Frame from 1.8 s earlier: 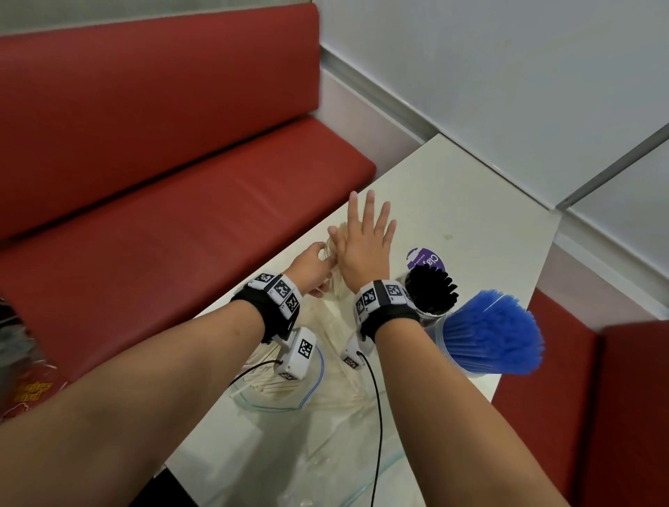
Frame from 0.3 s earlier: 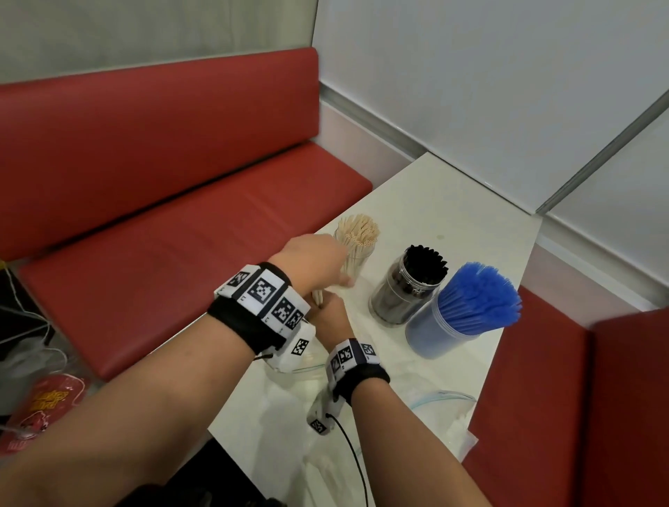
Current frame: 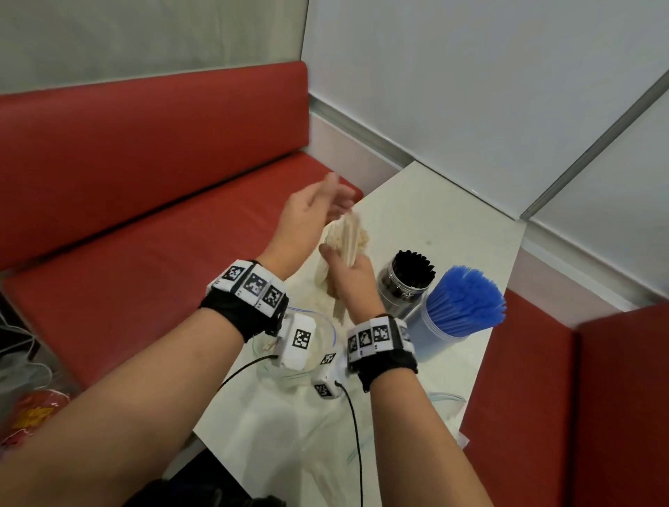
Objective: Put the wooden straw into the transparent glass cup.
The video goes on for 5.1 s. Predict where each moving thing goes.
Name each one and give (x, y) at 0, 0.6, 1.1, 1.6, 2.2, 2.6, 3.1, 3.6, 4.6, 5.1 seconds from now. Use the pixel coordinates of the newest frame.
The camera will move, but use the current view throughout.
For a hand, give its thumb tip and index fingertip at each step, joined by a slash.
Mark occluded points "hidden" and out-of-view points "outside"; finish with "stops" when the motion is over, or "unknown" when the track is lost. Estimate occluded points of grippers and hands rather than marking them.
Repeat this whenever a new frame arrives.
clear zip bag with blue seal: (308, 350) (308, 350) (308, 350) (308, 350) (308, 350) (308, 350) (292, 344) (310, 332) stops
bunch of wooden straws: (346, 256) (375, 249) (371, 251) (364, 227) hidden hidden hidden hidden hidden hidden
bunch of wooden straws: hidden hidden hidden hidden hidden (301, 338) (295, 338) (310, 287) (363, 281) (361, 251)
left hand: (334, 182)/(351, 202) (359, 273)/(357, 286) (310, 322)/(314, 334) (295, 348)/(294, 327) (290, 342)/(291, 331) (286, 336)/(289, 333) (284, 340)/(280, 338) (339, 270)/(314, 275) (347, 305)/(342, 315) (310, 315)/(305, 331)
right hand: (324, 246)/(335, 266) (353, 219)/(359, 251) (365, 244)/(366, 248) (365, 217)/(364, 222) (344, 234)/(356, 219) (332, 250)/(345, 223) (298, 308)/(283, 300) (289, 292)/(294, 308) (347, 252)/(354, 282) (359, 241)/(360, 243)

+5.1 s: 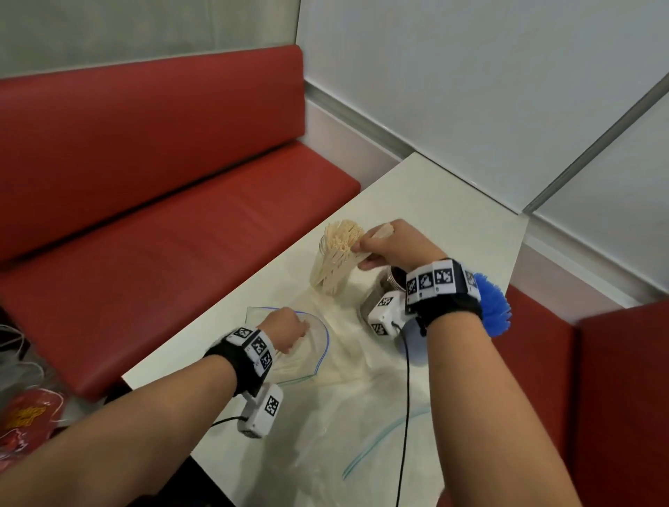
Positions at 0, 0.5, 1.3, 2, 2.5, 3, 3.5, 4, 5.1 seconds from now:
bunch of wooden straws: (358, 256) (349, 243) hidden hidden hidden hidden hidden hidden hidden
bunch of wooden straws: hidden hidden hidden (285, 341) (306, 321) (335, 292) (372, 275) (361, 271) hidden
left hand: (304, 322)/(299, 338) (282, 341)/(284, 324) (276, 337)/(270, 320) (272, 335)/(275, 339) (283, 325)/(280, 322) (360, 220)/(363, 261) (352, 300)/(352, 313) (309, 312)/(313, 329) (292, 362)/(291, 354)
right hand: (356, 246)/(357, 247) (350, 235)/(352, 238) (323, 248)/(334, 219) (290, 343)/(287, 348) (272, 337)/(271, 331) (309, 281)/(321, 296) (335, 264)/(355, 293) (354, 261)/(356, 265) (349, 215)/(358, 202)

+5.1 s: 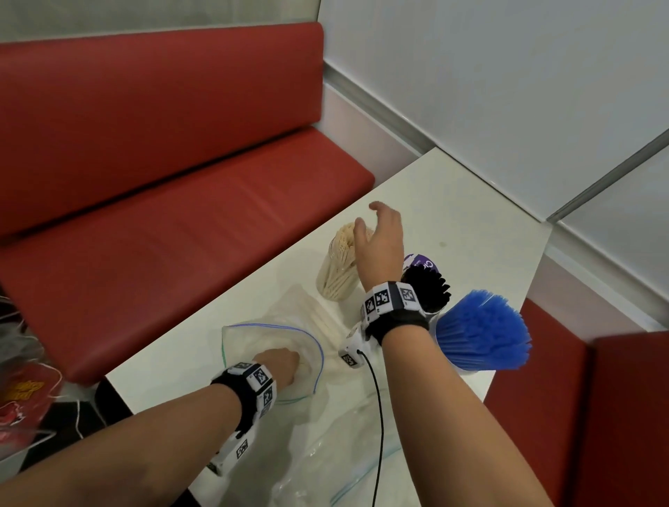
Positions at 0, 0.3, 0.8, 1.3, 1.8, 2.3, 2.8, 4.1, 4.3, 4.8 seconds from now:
clear zip bag with blue seal: (287, 343) (287, 343) (287, 343) (287, 343) (287, 343) (287, 343) (287, 343) (301, 335) (302, 332) (293, 328)
bunch of wooden straws: hidden hidden (298, 329) (328, 306) (369, 277) (363, 283) (362, 298) (356, 253) (356, 251) hidden
left hand: (286, 373)/(287, 362) (285, 358)/(283, 343) (289, 319)/(279, 310) (378, 224)/(379, 263) (358, 301)/(362, 318) (353, 299)/(350, 310) (336, 304)/(338, 316) (314, 345)/(321, 330) (310, 354)/(305, 353) (302, 344)/(308, 326)
right hand: (359, 222)/(370, 207) (343, 252)/(359, 227) (278, 341)/(279, 341) (304, 293)/(315, 312) (335, 260)/(349, 274) (347, 245)/(351, 255) (361, 294)/(359, 294) (353, 237)/(364, 241) (350, 240)/(365, 242) (325, 253)/(348, 227)

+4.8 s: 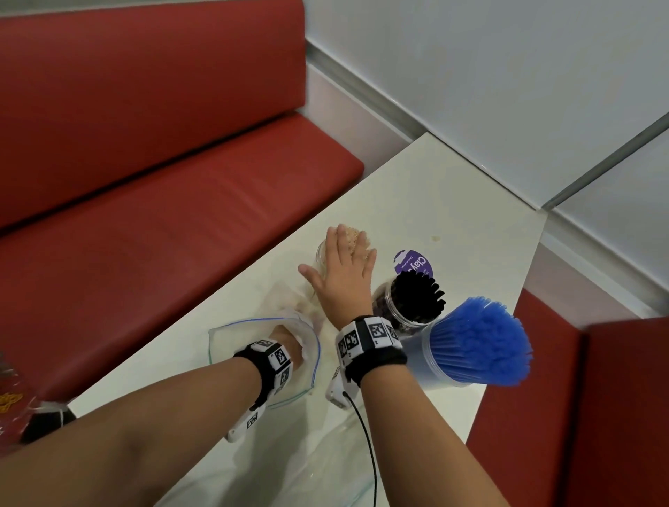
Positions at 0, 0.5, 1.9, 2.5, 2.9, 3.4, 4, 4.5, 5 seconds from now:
clear zip bag with blue seal: (277, 340) (292, 383) (292, 373) (272, 418) (295, 363) stops
bunch of wooden straws: hidden hidden (300, 412) (286, 288) (307, 265) (332, 272) (367, 250) (359, 245) hidden
left hand: (287, 357)/(294, 336) (270, 372)/(258, 362) (311, 441)/(283, 441) (340, 219)/(283, 256) (338, 199)/(300, 244) (334, 252)/(330, 263) (307, 252)/(308, 244) (327, 248)/(326, 232) (321, 252)/(322, 246)
right hand: (307, 262)/(332, 230) (343, 338)/(355, 337) (381, 366)/(362, 379) (388, 361)/(384, 366) (340, 279)/(298, 312) (373, 257)/(374, 261) (390, 227)/(380, 242) (361, 227)/(363, 241) (327, 252)/(350, 229)

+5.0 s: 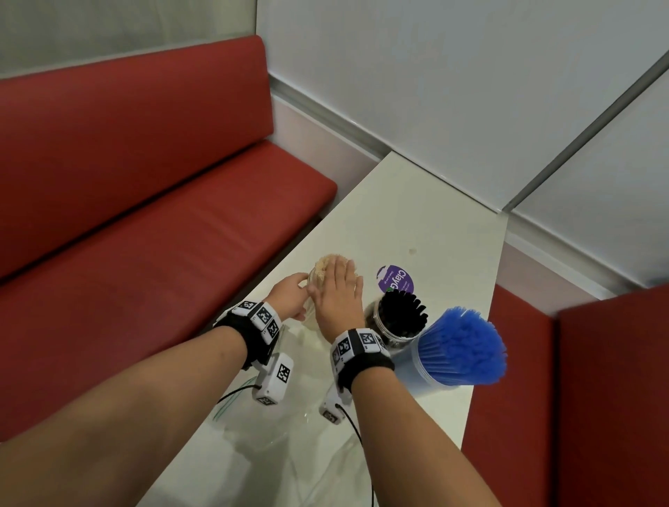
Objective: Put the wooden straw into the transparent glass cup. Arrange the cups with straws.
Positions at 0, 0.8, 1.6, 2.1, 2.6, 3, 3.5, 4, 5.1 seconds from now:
clear zip bag with blue seal: (293, 387) (328, 337) (396, 357) (442, 349) (441, 317) (417, 332) (427, 317) (416, 354) (501, 369)
left hand: (311, 283)/(311, 275) (308, 287)/(304, 306) (353, 260)/(346, 262) (367, 226)/(410, 259) (407, 290)/(423, 295) (430, 231)/(421, 246) (419, 291)/(448, 266) (477, 265)/(452, 276) (445, 261)/(407, 251)
right hand: (317, 282)/(335, 258) (379, 337)/(363, 335) (498, 380)/(481, 423) (578, 396)/(541, 426) (469, 372)/(456, 366) (523, 392)/(528, 390) (467, 375)/(458, 367) (480, 396)/(460, 432) (614, 443)/(549, 413)

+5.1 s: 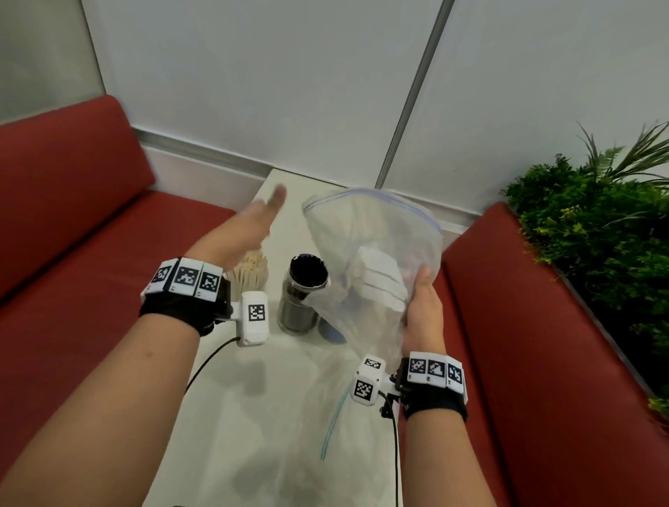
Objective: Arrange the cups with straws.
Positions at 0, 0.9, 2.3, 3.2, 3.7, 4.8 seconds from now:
clear zip bag with blue seal: (371, 267) (364, 291) (348, 402) (135, 351) outside outside
clear zip bag with teal seal: (337, 429) (337, 429) (361, 421) (151, 383) hidden hidden
left hand: (287, 187)/(282, 208) (318, 263)/(329, 248) (329, 421)/(322, 408) (131, 381)/(149, 373) outside outside
right hand: (423, 267)/(395, 272) (402, 314)/(398, 303) (348, 427)/(377, 412) (128, 351)/(128, 349) outside outside

